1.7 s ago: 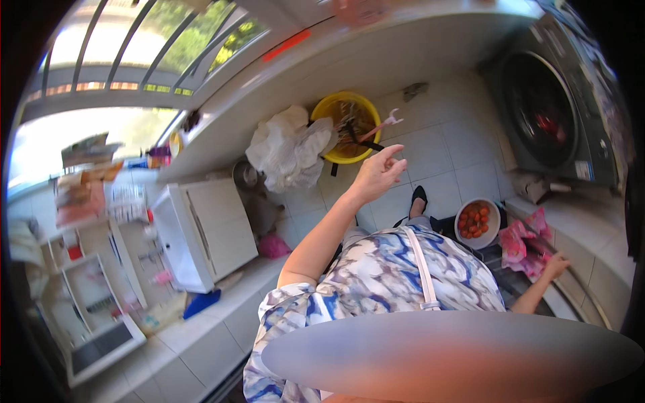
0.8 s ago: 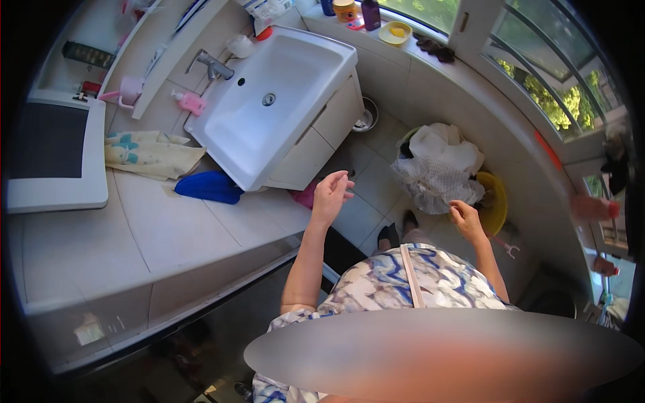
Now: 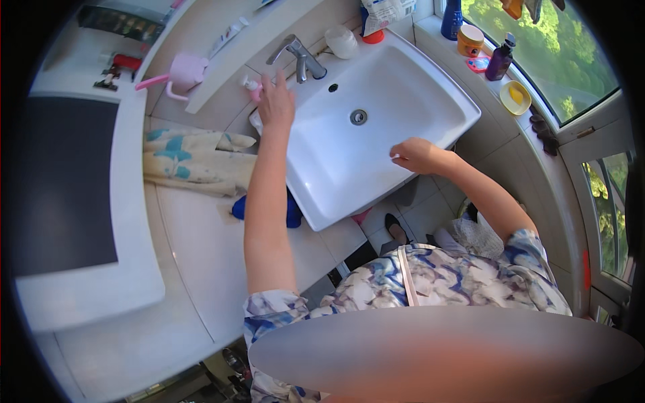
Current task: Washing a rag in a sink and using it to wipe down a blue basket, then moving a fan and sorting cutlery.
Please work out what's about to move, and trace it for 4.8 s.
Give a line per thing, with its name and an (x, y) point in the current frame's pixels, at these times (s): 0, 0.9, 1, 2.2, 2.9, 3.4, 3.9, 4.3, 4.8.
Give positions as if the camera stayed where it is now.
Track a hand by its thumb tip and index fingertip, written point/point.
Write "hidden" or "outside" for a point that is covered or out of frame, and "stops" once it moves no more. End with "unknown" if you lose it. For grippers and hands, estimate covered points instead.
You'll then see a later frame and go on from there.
left hand: (291, 92)/(280, 70) (275, 67)/(283, 47) (275, 67)/(282, 47) (301, 111)/(313, 101) (320, 110)/(332, 112) (298, 100)/(309, 103) (322, 112)/(334, 118) (311, 121)/(323, 113) (300, 109)/(308, 102)
right hand: (395, 161)/(395, 159) (317, 126)/(322, 126) (317, 126)/(322, 127) (297, 101)/(297, 111) (327, 125)/(329, 123) (315, 104)/(307, 115) (312, 116)/(318, 127) (309, 123)/(312, 121) (310, 112)/(306, 117)

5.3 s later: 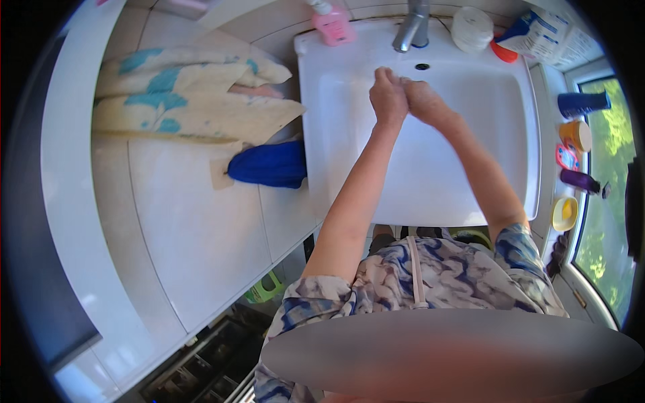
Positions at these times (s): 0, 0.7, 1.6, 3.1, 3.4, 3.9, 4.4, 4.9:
chrome lever faucet: (414, 22) (389, 28) (395, 32) stops
blue cloth: (269, 164) (269, 164) (269, 164) (304, 162) (305, 167) (309, 171) (306, 177) (291, 190)
grey-white rag: hidden hidden hidden (266, 158) (261, 179) (261, 194) (250, 178) (277, 243)
left hand: (389, 74)/(386, 73) (392, 108)/(386, 108) (321, 227)/(325, 221) (268, 170)/(259, 167) (233, 186)/(239, 186) (213, 175)/(219, 170) (205, 163)/(208, 160) (239, 253)/(245, 248)
right hand: (398, 94)/(393, 83) (380, 22)/outside (421, 122)/(417, 114) (301, 134)/(302, 133) (302, 143)/(300, 141) (311, 144)/(307, 143) (309, 152)/(306, 151) (285, 161)/(285, 156)

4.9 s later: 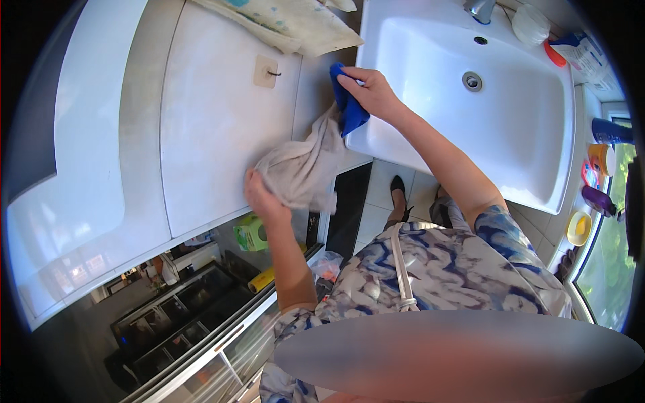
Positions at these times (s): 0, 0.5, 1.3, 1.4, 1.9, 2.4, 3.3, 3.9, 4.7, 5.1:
chrome lever faucet: (481, 9) (481, 9) (481, 9) (481, 9) (481, 9) (481, 9) (481, 9) (481, 9) (481, 9) outside
blue cloth: (349, 102) (337, 92) (251, 138) stops
grey-white rag: (302, 169) (312, 211) (324, 211) (332, 215) (375, 183) (414, 151) (456, 167) (485, 188) (490, 101) (421, 85)
left hand: (253, 172)/(262, 167) (256, 200)/(265, 181) (285, 214)/(285, 196) (287, 210)/(288, 199) (315, 181)/(325, 182) (359, 156)/(355, 144) (449, 186)/(451, 177) (495, 194)/(506, 183) (434, 31)/outside outside
right hand: (341, 78)/(339, 75) (309, 89)/(307, 82) (377, 176)/(375, 170) (383, 181)/(388, 179) (414, 158)/(410, 162) (470, 119)/(462, 119) (466, 154)/(462, 149) (469, 181)/(466, 165) (503, 95)/(504, 78) (434, 55)/(427, 47)

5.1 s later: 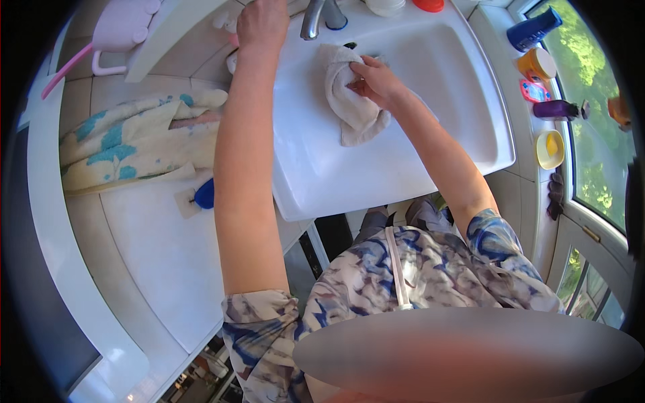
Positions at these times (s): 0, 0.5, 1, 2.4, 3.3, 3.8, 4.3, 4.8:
chrome lever faucet: (321, 12) (305, 34) (292, 27) stops
grey-white rag: (351, 95) (341, 115) (341, 115) (356, 113) (343, 94) (350, 108) (324, 123) (371, 96)
left hand: (270, 3)/outside (262, 30)/(269, 10) (316, 106)/(327, 100) (327, 104)/(347, 98) (302, 97)/(333, 87) (324, 96)/(341, 92) (309, 100)/(321, 90) (333, 95)/(352, 91)
right hand: (348, 64)/(343, 60) (329, 91)/(324, 80) (304, 134)/(307, 120) (363, 73)/(364, 81) (318, 97)/(319, 98) (354, 64)/(355, 71) (312, 99)/(320, 100) (370, 86)/(370, 75)

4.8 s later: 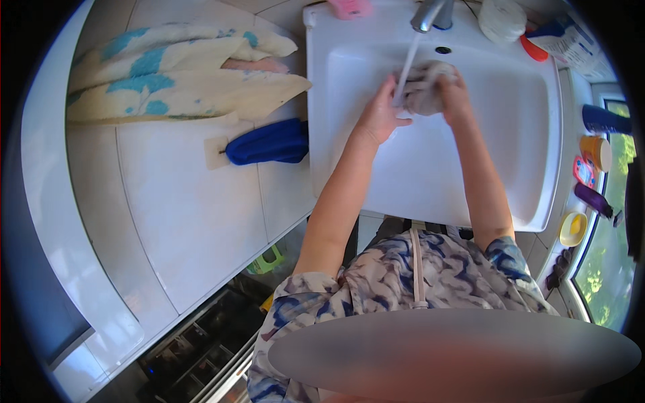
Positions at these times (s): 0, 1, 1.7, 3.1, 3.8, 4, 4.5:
grey-white rag: (425, 89) (392, 103) (401, 112) (394, 91) (400, 82) (417, 91) (406, 107)
left hand: (393, 79)/(411, 79) (378, 83)/(396, 78) (382, 92)/(396, 88) (368, 82)/(387, 81) (380, 95)/(369, 80) (380, 93)/(393, 87) (384, 98)/(398, 93)
right hand: (428, 80)/(429, 66) (381, 80)/(390, 81) (388, 89)/(396, 87) (392, 90)/(391, 84) (421, 71)/(415, 71) (398, 96)/(397, 90) (429, 113)/(428, 99)

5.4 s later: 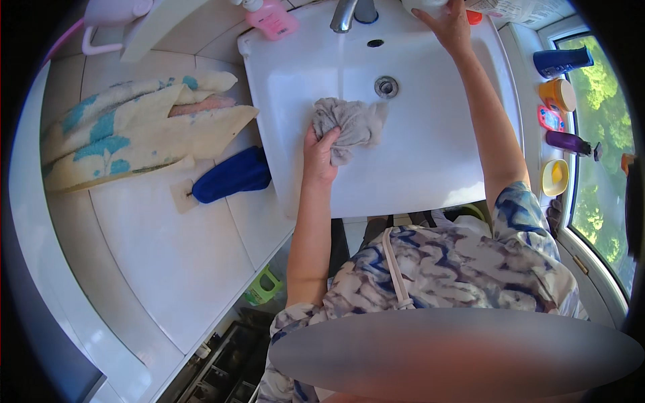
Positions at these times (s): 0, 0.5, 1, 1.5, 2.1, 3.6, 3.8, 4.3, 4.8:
grey-white rag: (348, 126) (362, 128) (375, 117) (381, 119) (371, 128) (368, 108) (362, 118) (348, 118) (331, 111)
translucent white plastic jar: (426, 6) (429, 44) (409, 119) (405, 118) (444, 9) (420, 5) stops
left hand: (337, 127)/(332, 109) (353, 126)/(348, 110) (386, 125)/(369, 100) (393, 128)/(378, 102) (365, 130)/(355, 108) (309, 87)/(325, 97) (324, 84)/(339, 87) (329, 104)/(351, 101) (327, 98)/(342, 94)
right hand: (415, 12)/outside (423, 56)/(431, 18) (424, 147)/(408, 86) (424, 145)/(412, 88) (430, 26)/outside (327, 102)/(337, 110) (339, 80)/(349, 88) (334, 116)/(334, 110) (327, 107)/(335, 106)

